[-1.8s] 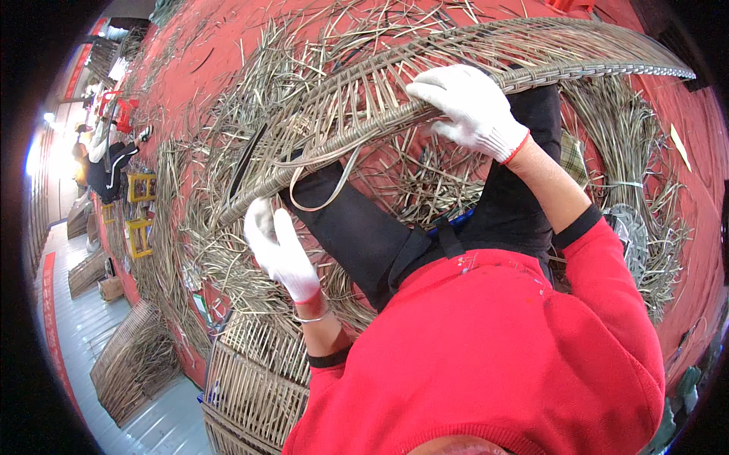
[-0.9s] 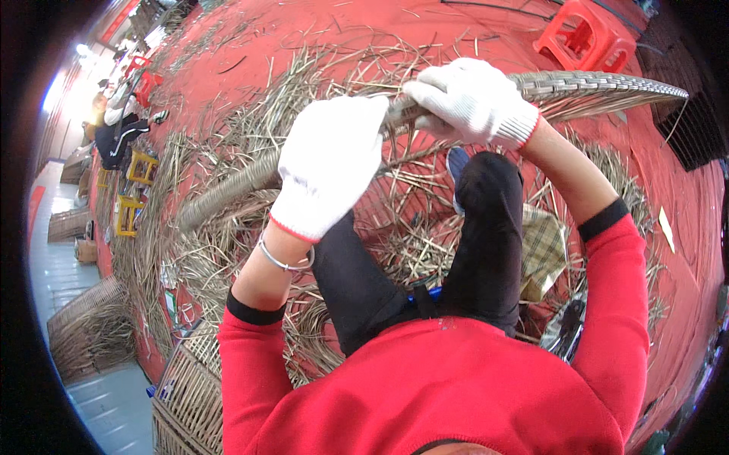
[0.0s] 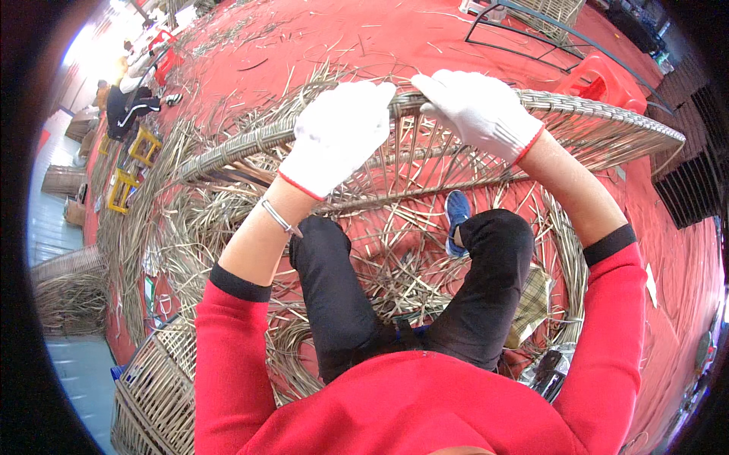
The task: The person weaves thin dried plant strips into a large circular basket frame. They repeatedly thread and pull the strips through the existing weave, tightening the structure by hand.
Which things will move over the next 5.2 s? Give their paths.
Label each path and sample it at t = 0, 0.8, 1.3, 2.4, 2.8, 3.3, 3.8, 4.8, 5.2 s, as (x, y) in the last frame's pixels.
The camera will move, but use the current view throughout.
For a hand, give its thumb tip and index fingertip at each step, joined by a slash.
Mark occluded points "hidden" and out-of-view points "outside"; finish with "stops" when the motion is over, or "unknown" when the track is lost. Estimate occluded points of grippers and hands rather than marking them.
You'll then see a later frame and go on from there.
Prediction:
left hand: (374, 115)/(387, 89) (434, 130)/(436, 104) (447, 141)/(462, 111) (495, 157)/(501, 133) (534, 170)/(546, 140) (535, 161)/(541, 140) (540, 182)/(549, 146) (361, 251)/(364, 224) (494, 249)/(511, 223)
right hand: (428, 110)/(432, 94) (482, 122)/(486, 111) (544, 139)/(537, 110) (544, 160)/(539, 128) (573, 162)/(579, 138) (569, 160)/(572, 145) (602, 167)/(608, 149) (597, 202)/(606, 199) (593, 209)/(603, 196)

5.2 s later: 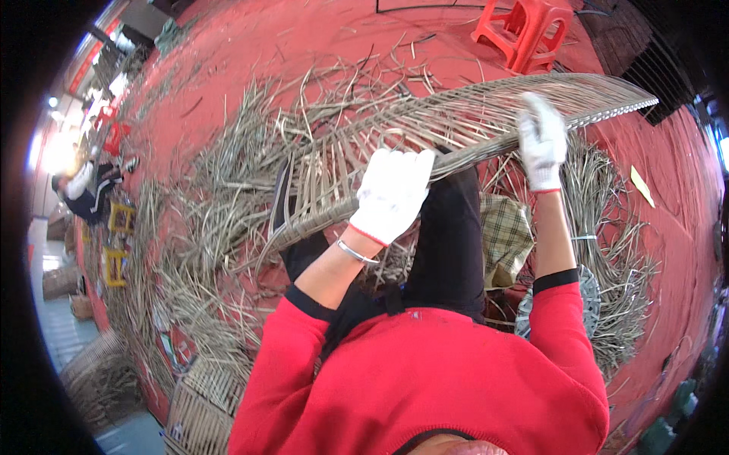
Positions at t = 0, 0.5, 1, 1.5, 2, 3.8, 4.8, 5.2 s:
left hand: (422, 189)/(426, 157) (313, 223)/(301, 200) (310, 222)/(295, 193) (320, 180)/(313, 169) (268, 184)/(274, 179) (201, 231)/(189, 229) (318, 175)/(317, 168) (324, 160)/(323, 151)
right hand: (519, 116)/(525, 99) (430, 163)/(432, 151) (408, 148)/(395, 143) (436, 57)/(425, 77) (440, 87)/(447, 72) (398, 158)/(397, 153) (386, 154)/(388, 155) (390, 153)/(387, 159)

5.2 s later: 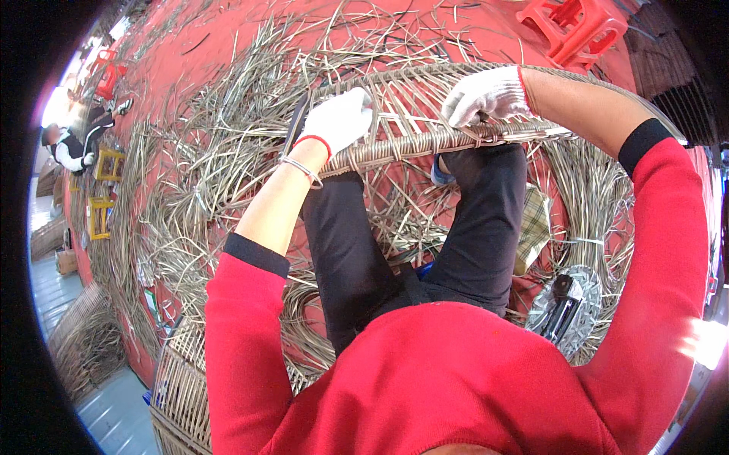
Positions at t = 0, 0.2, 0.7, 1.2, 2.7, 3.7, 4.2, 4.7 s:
left hand: (366, 112)/(364, 102) (364, 112)/(371, 96) (367, 111)/(362, 107) (365, 109)/(361, 108) (375, 107)/(366, 111) (360, 108)/(363, 105) (353, 118)/(352, 112) (356, 119)/(348, 120)
right hand: (452, 121)/(446, 126) (451, 130)/(449, 130) (453, 116)/(447, 107) (466, 136)/(459, 130) (453, 110)/(449, 114) (468, 138)/(473, 124) (433, 95)/(439, 94) (419, 120)/(423, 124)

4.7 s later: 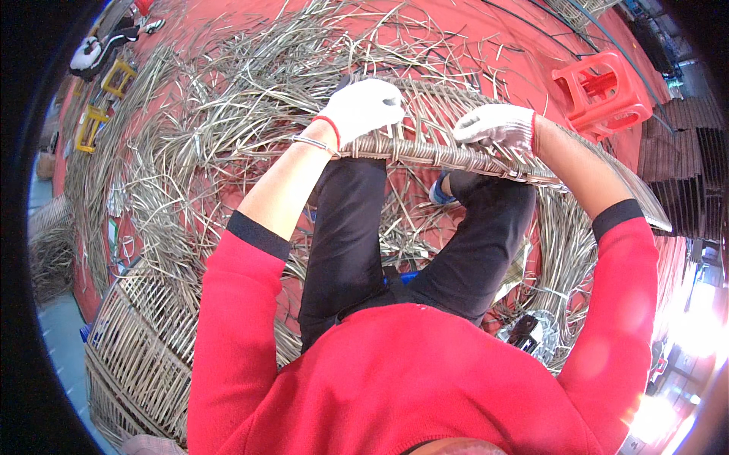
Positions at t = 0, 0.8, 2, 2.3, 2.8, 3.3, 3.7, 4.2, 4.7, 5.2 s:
long thin brown weaving strip: hidden hidden (316, 135) (300, 149) (295, 161) (300, 182) (301, 204) (293, 194) (288, 189) (283, 188)
left hand: (401, 115)/(391, 113) (375, 111)/(377, 107) (311, 137)/(311, 136) (288, 95)/(315, 106) (265, 130)/(280, 140) (262, 147)/(271, 168) (253, 182)/(267, 205) (240, 162)/(253, 187) (229, 152)/(245, 182) (223, 152)/(241, 181)
right hand: (454, 137)/(455, 142) (382, 107)/(391, 121) (387, 126)/(390, 130) (387, 128)/(391, 123) (407, 184)/(422, 137) (428, 189)/(432, 158) (433, 192)/(440, 171) (452, 190)/(466, 162) (451, 190)/(466, 177) (482, 188)/(490, 177)

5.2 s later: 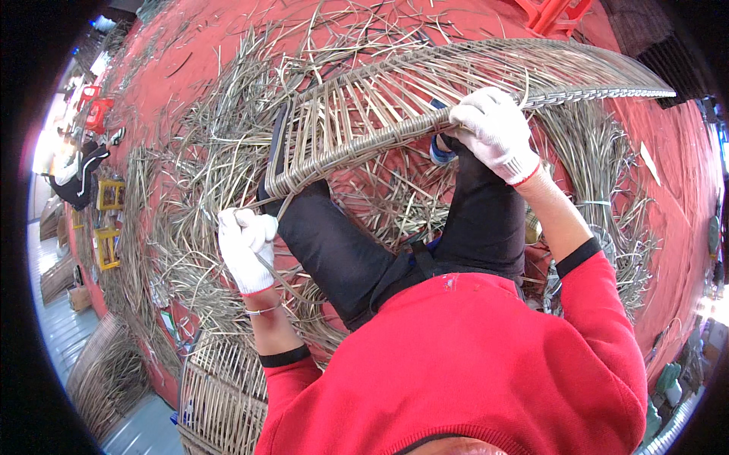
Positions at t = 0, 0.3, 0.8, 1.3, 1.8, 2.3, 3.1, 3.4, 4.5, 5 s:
left hand: (214, 213)/(239, 229) (215, 206)/(239, 217) (301, 190)/(277, 166) (352, 151)/(353, 139) (294, 181)/(271, 166) (291, 172)/(267, 154) (291, 176)/(269, 149) (289, 182)/(274, 156) (287, 180)/(264, 151) (283, 179)/(271, 154)
right hand: (457, 132)/(456, 118) (455, 130)/(450, 115) (392, 140)/(384, 123) (386, 142)/(380, 132) (347, 165)/(334, 149) (333, 161)/(323, 147) (311, 169)/(285, 146) (307, 172)/(290, 147) (290, 172)/(276, 152) (287, 167)/(271, 147)

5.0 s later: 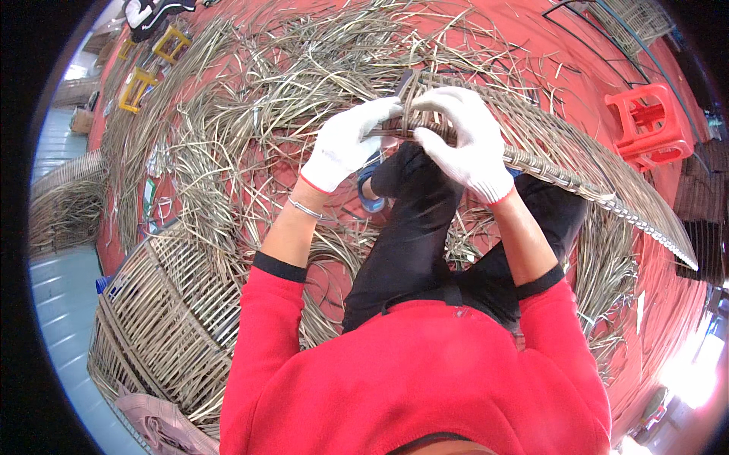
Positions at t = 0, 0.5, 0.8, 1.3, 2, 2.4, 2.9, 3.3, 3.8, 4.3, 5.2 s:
pale flat weaving strip: (597, 197) (597, 197) (597, 197) (597, 197) (597, 197) (601, 193) (604, 178) (609, 137) (546, 129) hidden hidden
left hand: (388, 137)/(397, 109) (396, 142)/(401, 109) (417, 146)/(425, 128) (421, 144)/(429, 135) (480, 172)/(499, 147) (529, 179)/(539, 168) (532, 180)/(538, 166) (537, 141)/(521, 134) (523, 138)/(526, 146) (521, 141)/(524, 148) (534, 136)/(528, 135)
right hand: (419, 132)/(420, 105) (580, 211)/(586, 202) (484, 180)/(492, 163) (460, 158)/(465, 143) (562, 203)/(576, 198) (557, 188)/(570, 180) (577, 184)/(585, 159) (569, 156)/(561, 154) (536, 134)/(540, 133) (526, 139)/(538, 138) (543, 151)/(546, 159)

